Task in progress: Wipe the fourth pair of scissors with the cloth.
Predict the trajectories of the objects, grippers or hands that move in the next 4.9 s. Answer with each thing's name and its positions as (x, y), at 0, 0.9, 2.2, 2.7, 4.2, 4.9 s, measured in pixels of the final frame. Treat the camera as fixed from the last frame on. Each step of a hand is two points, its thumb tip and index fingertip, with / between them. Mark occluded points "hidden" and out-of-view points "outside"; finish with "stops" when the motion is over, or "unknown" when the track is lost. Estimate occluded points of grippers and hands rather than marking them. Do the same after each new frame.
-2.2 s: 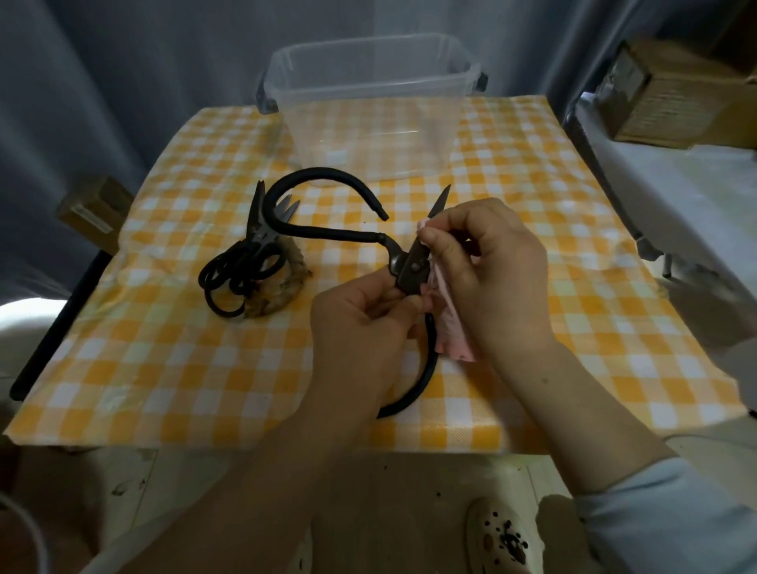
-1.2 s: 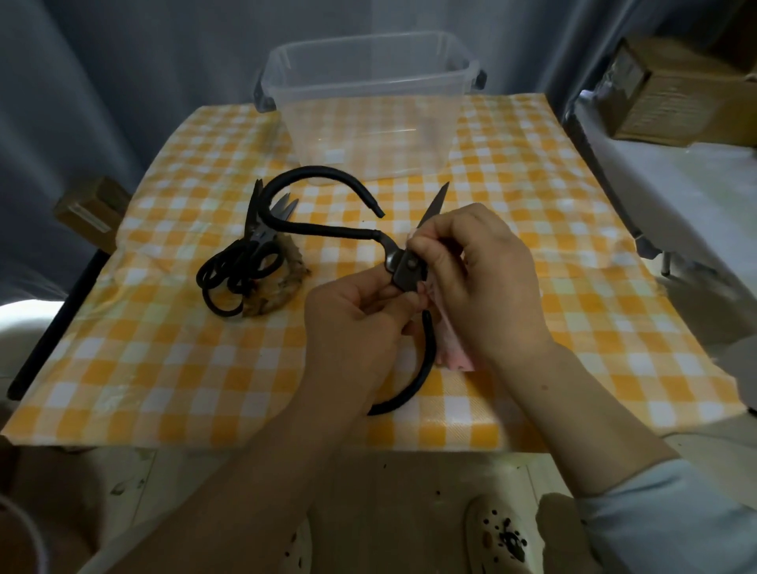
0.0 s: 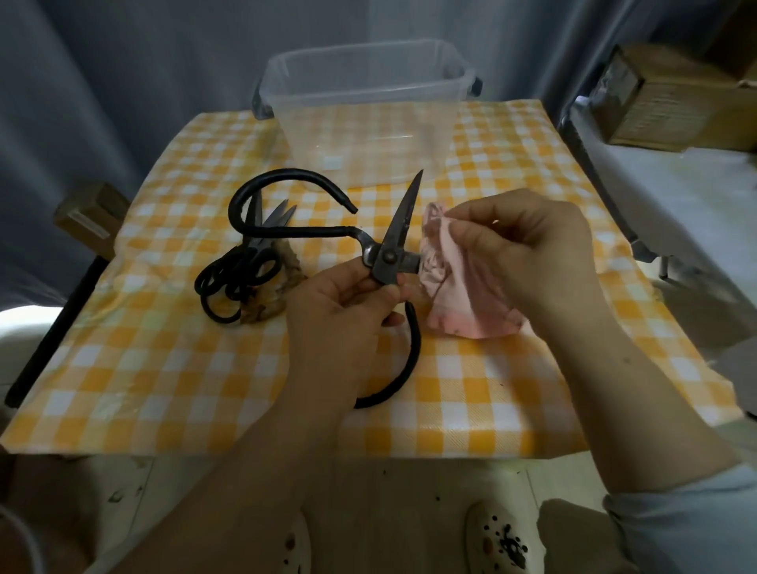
large black-handled scissors: (387, 258) (403, 267) (397, 267) (386, 257) (320, 220) (395, 259)
pink cloth: (464, 282) (458, 316) (445, 317) (455, 313) (509, 308) (447, 274)
left hand: (397, 288)/(403, 264) (411, 298)/(421, 265) (403, 289)/(419, 264) (394, 282)/(405, 254) (342, 249)/(348, 227) (399, 284)/(406, 251)
right hand: (450, 222)/(448, 209) (417, 267)/(407, 275) (414, 262)/(403, 276) (429, 259)/(422, 287) (480, 258)/(472, 271) (436, 247)/(452, 192)

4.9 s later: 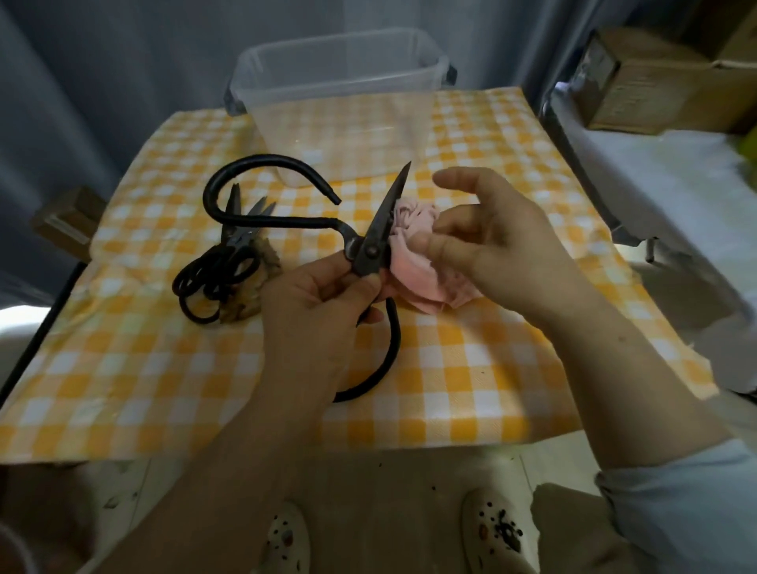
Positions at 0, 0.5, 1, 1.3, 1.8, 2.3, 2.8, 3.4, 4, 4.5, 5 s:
large black-handled scissors: (370, 252) (371, 258) (375, 261) (381, 262) (378, 262) (377, 260) (367, 262) (370, 256) (374, 264) (383, 269) (380, 269)
pink cloth: (423, 265) (413, 283) (418, 298) (431, 299) (425, 308) (422, 308) (412, 309) (413, 305) (425, 312) (441, 319) (435, 321)
left hand: (376, 276)/(380, 243) (377, 281)/(385, 250) (385, 283)/(397, 252) (388, 287)/(396, 260) (390, 287)/(400, 261) (387, 285)/(395, 257) (380, 284)/(390, 263) (385, 279)/(395, 258) (386, 286)/(394, 259) (385, 293)/(395, 264) (385, 293)/(393, 264)
right hand: (410, 238)/(425, 182) (403, 241)/(392, 225) (384, 258)/(391, 280) (403, 263)/(399, 281) (393, 259)/(398, 289) (397, 255)/(406, 286) (388, 246)/(410, 283) (386, 238)/(413, 281) (386, 266)/(385, 275) (422, 290)/(409, 287) (409, 286)/(399, 290)

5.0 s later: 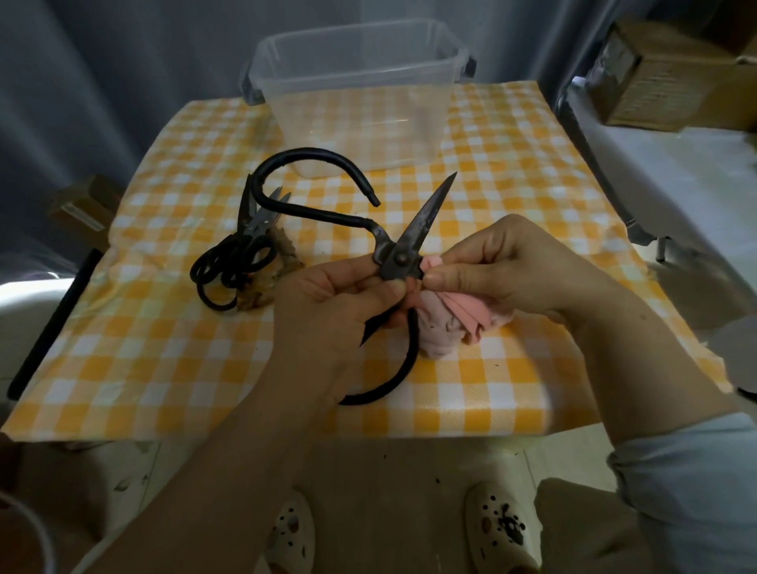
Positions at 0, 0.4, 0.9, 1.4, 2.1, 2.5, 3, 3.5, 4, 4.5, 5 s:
large black-handled scissors: (400, 259) (401, 259) (399, 258) (396, 256) (367, 247) (358, 248) (373, 251) (376, 249) (381, 253) stops
pink cloth: (453, 312) (461, 313) (453, 315) (464, 316) (476, 311) (478, 240) (430, 259) (426, 274) (417, 267) (414, 258) (418, 266)
left hand: (404, 284)/(413, 255) (407, 284)/(420, 257) (406, 284)/(415, 258) (399, 284)/(407, 258) (368, 273)/(372, 251) (362, 272)/(372, 256) (379, 275)/(386, 252) (387, 272)/(393, 247) (398, 275)/(403, 248) (395, 278)/(402, 256) (394, 274)/(400, 248)
right hand: (428, 277)/(417, 281) (429, 278)/(422, 283) (414, 269)/(404, 283) (429, 266)/(435, 286) (447, 264)/(446, 285) (487, 179)/(471, 172) (417, 232)/(403, 239) (402, 244)/(398, 237) (398, 256)/(392, 255) (416, 225)/(419, 253) (396, 244)/(400, 263)

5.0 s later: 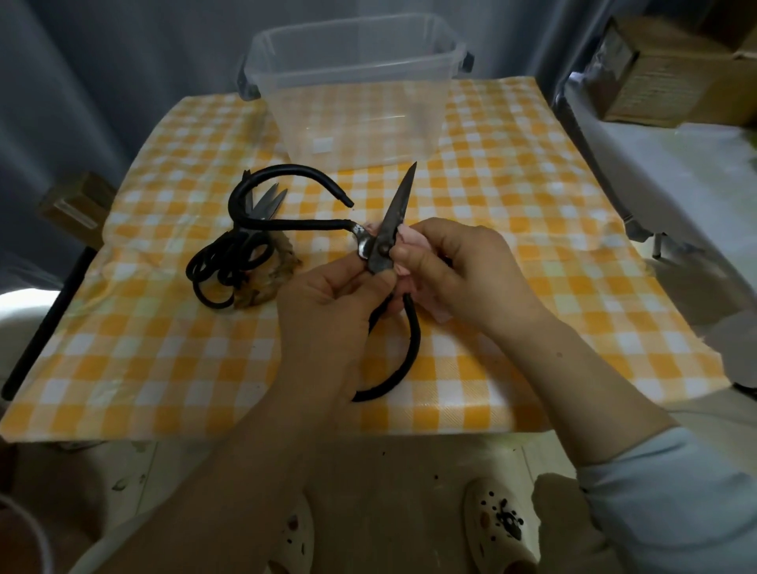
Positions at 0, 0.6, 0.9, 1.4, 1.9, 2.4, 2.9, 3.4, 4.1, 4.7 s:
large black-handled scissors: (380, 250) (381, 250) (384, 247) (383, 248) (387, 248) (401, 258) (403, 259) (402, 262) (412, 266) (414, 267)
pink cloth: (416, 263) (427, 279) (434, 278) (425, 273) (437, 274) (428, 267) (446, 284) (436, 264) (446, 255) (448, 251)
left hand: (393, 271)/(398, 244) (390, 272)/(396, 245) (394, 269)/(400, 244) (395, 272)/(401, 238) (393, 271)/(399, 248) (411, 282)/(415, 257) (410, 284)/(417, 257) (410, 282)/(421, 258) (413, 289)/(424, 271) (417, 292)/(431, 281)
right hand: (394, 240)/(399, 259) (395, 243)/(394, 268) (418, 214)/(403, 231) (395, 253)/(395, 262) (427, 196)/(427, 254) (410, 208)/(431, 267) (424, 271)/(413, 264) (414, 222)/(415, 247) (432, 208)/(437, 235) (441, 200)/(441, 232)

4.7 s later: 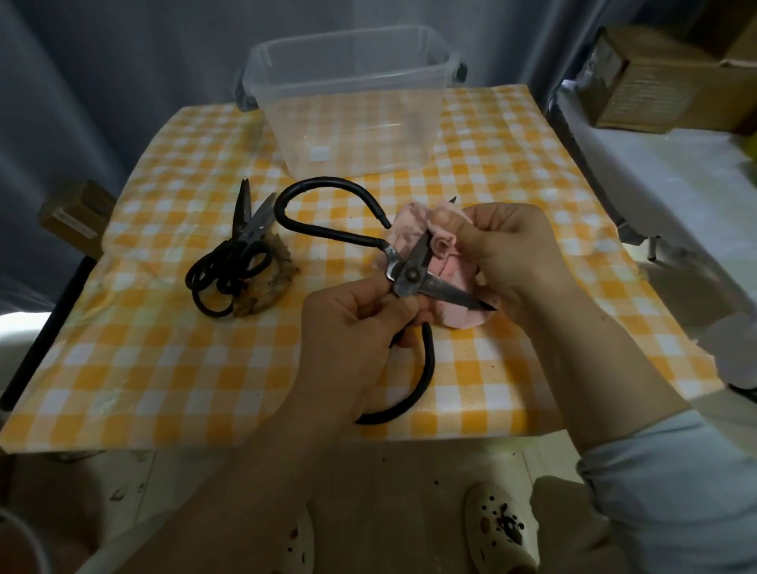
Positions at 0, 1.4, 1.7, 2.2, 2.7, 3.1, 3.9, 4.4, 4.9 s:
large black-handled scissors: (410, 275) (406, 278) (403, 278) (408, 278) (385, 279) (389, 271) (406, 283) stops
pink cloth: (444, 258) (443, 267) (443, 268) (449, 254) (476, 243) (443, 245) (439, 252) (447, 250) (449, 252)
left hand: (414, 299)/(428, 288) (411, 301)/(418, 279) (410, 301)/(415, 279) (416, 303)/(424, 281) (391, 302)/(399, 283) (393, 294)/(403, 275) (409, 306)/(421, 291) (412, 307)/(423, 290) (416, 307)/(427, 286)
right hand: (436, 209)/(437, 240) (422, 222)/(427, 248) (416, 223)/(424, 256) (438, 202)/(433, 228) (488, 187)/(479, 208) (442, 231)/(422, 213) (429, 222)/(432, 221) (439, 212)/(437, 230) (439, 207)/(442, 224)

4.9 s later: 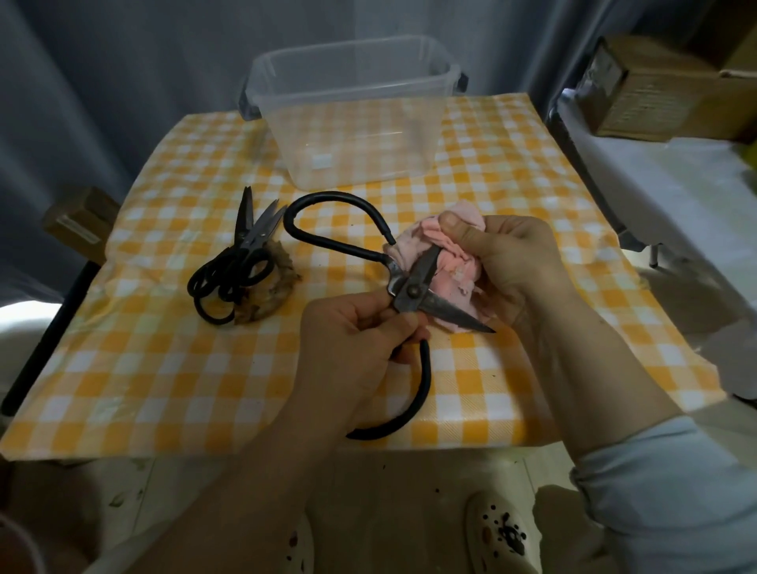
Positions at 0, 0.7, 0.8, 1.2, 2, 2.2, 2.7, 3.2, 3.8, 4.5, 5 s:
large black-handled scissors: (412, 291) (370, 266) (373, 269) (376, 260) (325, 235) (328, 222) (367, 203) (332, 241) (373, 266) (380, 276) (389, 280)
pink cloth: (450, 260) (419, 270) (415, 268) (431, 256) (454, 261) (456, 283) (463, 300) (464, 297) (375, 247) (392, 255) (400, 248)
left hand: (416, 316)/(427, 295) (385, 287)/(390, 264) (389, 291)/(393, 265) (385, 283)/(392, 260) (332, 256)/(326, 227) (315, 246)/(307, 209) (343, 232)/(361, 252) (328, 249)/(332, 245) (367, 261)/(383, 254) (368, 271)/(389, 271) (374, 279)/(391, 277)
right hand: (439, 216)/(442, 233) (391, 274)/(387, 275) (387, 277)/(391, 282) (423, 211)/(423, 244) (458, 206)/(450, 242) (448, 190)/(432, 240) (439, 227)/(428, 251) (438, 239)/(435, 265) (373, 270)/(358, 250) (382, 246)/(387, 227) (401, 235)/(402, 244)

